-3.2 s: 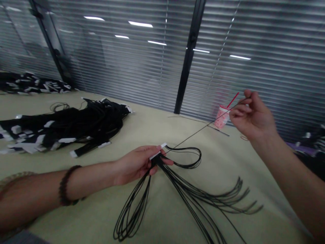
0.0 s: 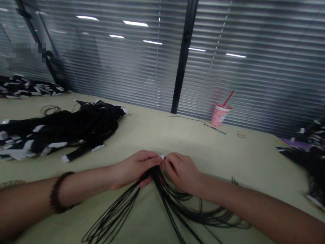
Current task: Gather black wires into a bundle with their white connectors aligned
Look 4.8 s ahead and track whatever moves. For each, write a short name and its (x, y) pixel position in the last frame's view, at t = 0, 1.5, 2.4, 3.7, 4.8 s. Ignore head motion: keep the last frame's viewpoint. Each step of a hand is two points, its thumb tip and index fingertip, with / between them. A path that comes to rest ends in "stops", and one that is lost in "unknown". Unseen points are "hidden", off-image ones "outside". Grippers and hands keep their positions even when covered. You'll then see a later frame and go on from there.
black wire harness with white connectors: (155, 171) (152, 162) (151, 155) stops
left hand: (164, 158)/(165, 171) (159, 148)/(162, 157) (152, 142)/(157, 149) (155, 145)/(159, 153) (153, 143)/(157, 150)
right hand: (165, 162)/(166, 166) (178, 147)/(183, 145) (170, 166)/(165, 169) (167, 173)/(169, 167) (218, 108)/(216, 108)

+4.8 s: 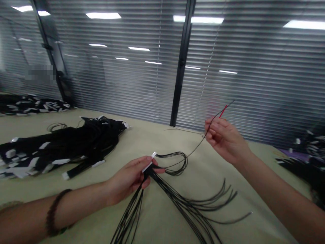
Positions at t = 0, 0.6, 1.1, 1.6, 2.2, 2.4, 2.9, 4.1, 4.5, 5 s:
black wire harness with white connectors: (149, 171) (150, 174) (148, 180) (149, 179) (148, 179) (149, 179) (150, 190) (149, 175) (147, 167) (153, 174)
left hand: (153, 158)/(156, 165) (155, 162)/(161, 172) (156, 165)/(161, 180) (156, 164)/(160, 180) (155, 164)/(158, 179) (156, 164)/(159, 179) (161, 173)/(161, 189) (155, 161)/(160, 171) (152, 153)/(155, 159) (155, 162)/(160, 168)
right hand: (209, 125)/(208, 125) (184, 151)/(181, 155) (171, 187)/(174, 196) (171, 185)/(174, 193) (172, 185)/(174, 192) (170, 188)/(174, 195) (167, 186)/(169, 192) (176, 160)/(180, 160) (181, 153)/(185, 153) (166, 186)/(162, 192)

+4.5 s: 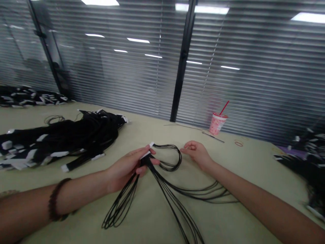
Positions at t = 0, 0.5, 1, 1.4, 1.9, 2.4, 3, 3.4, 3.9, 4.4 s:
black wire harness with white connectors: (147, 161) (153, 168) (152, 169) (150, 165) (149, 167) (149, 168) (148, 170) (148, 171) (151, 180) (152, 180)
left hand: (152, 147)/(155, 154) (155, 156)/(160, 162) (154, 155)/(159, 163) (153, 153)/(157, 160) (153, 153)/(157, 162) (155, 155)/(158, 167) (156, 156)/(159, 168) (156, 157)/(159, 169) (162, 164)/(162, 180) (162, 163)/(164, 179)
right hand: (181, 148)/(186, 148) (166, 179)/(163, 185) (175, 172)/(173, 177) (205, 137)/(203, 139) (205, 123)/(202, 123) (173, 173)/(174, 177) (171, 173)/(171, 178) (170, 172)/(171, 178) (165, 174)/(167, 182) (164, 173)/(166, 180)

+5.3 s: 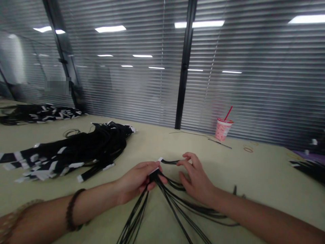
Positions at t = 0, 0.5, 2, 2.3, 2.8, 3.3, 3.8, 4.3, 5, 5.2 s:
black wire harness with white connectors: (155, 176) (158, 179) (158, 180) (158, 181) (159, 183) (158, 180) (161, 179) (161, 179) (160, 183) (160, 183)
left hand: (160, 162)/(163, 173) (160, 164)/(163, 172) (163, 166)/(166, 176) (164, 168)/(165, 176) (165, 168)/(167, 178) (163, 165)/(166, 174) (164, 166)/(168, 174) (164, 168)/(168, 174) (162, 173)/(168, 177) (163, 172)/(168, 178)
right hand: (185, 174)/(178, 166) (171, 195)/(171, 201) (171, 201)/(170, 199) (170, 198)/(171, 204) (177, 190)/(178, 197) (170, 197)/(174, 196) (171, 190)/(167, 197) (174, 184)/(172, 193) (180, 194)/(178, 204) (178, 193)/(178, 203)

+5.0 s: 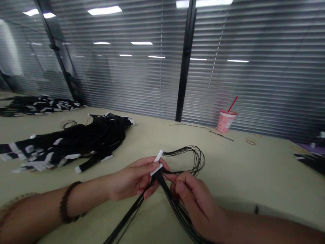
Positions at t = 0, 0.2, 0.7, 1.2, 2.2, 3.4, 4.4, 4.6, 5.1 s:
black wire harness with white connectors: (158, 175) (158, 174) (156, 166) (157, 171) (155, 178) (156, 182) (156, 186) (157, 187) (154, 174)
left hand: (160, 164)/(166, 169) (161, 164)/(167, 169) (158, 156)/(165, 159) (159, 155)/(167, 168) (163, 161)/(165, 181) (165, 163)/(166, 185) (168, 167)/(169, 190) (167, 167)/(172, 190) (158, 154)/(162, 172)
right hand: (179, 186)/(176, 196) (177, 185)/(176, 194) (210, 137)/(206, 138) (251, 97)/(243, 97) (171, 178)/(174, 188) (171, 177)/(174, 186) (172, 178)/(175, 186) (171, 178)/(173, 186) (181, 161)/(187, 161)

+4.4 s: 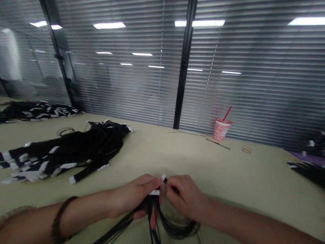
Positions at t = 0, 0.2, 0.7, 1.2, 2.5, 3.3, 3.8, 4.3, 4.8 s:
black wire harness with white connectors: (154, 198) (155, 198) (151, 184) (168, 164) (182, 156) (185, 159) (180, 156) (181, 156) (182, 160)
left hand: (166, 177)/(167, 201) (165, 177)/(169, 201) (156, 164)/(160, 182) (171, 149)/(173, 162) (185, 146)/(189, 155) (187, 150)/(192, 158) (184, 144)/(186, 156) (183, 146)/(185, 153) (187, 152)/(186, 160)
right hand: (169, 189)/(172, 197) (168, 189)/(170, 197) (179, 170)/(185, 171) (185, 160)/(192, 160) (187, 165)/(182, 165) (190, 165)/(186, 165) (202, 161)/(199, 160) (253, 124)/(254, 125) (199, 158)/(197, 165)

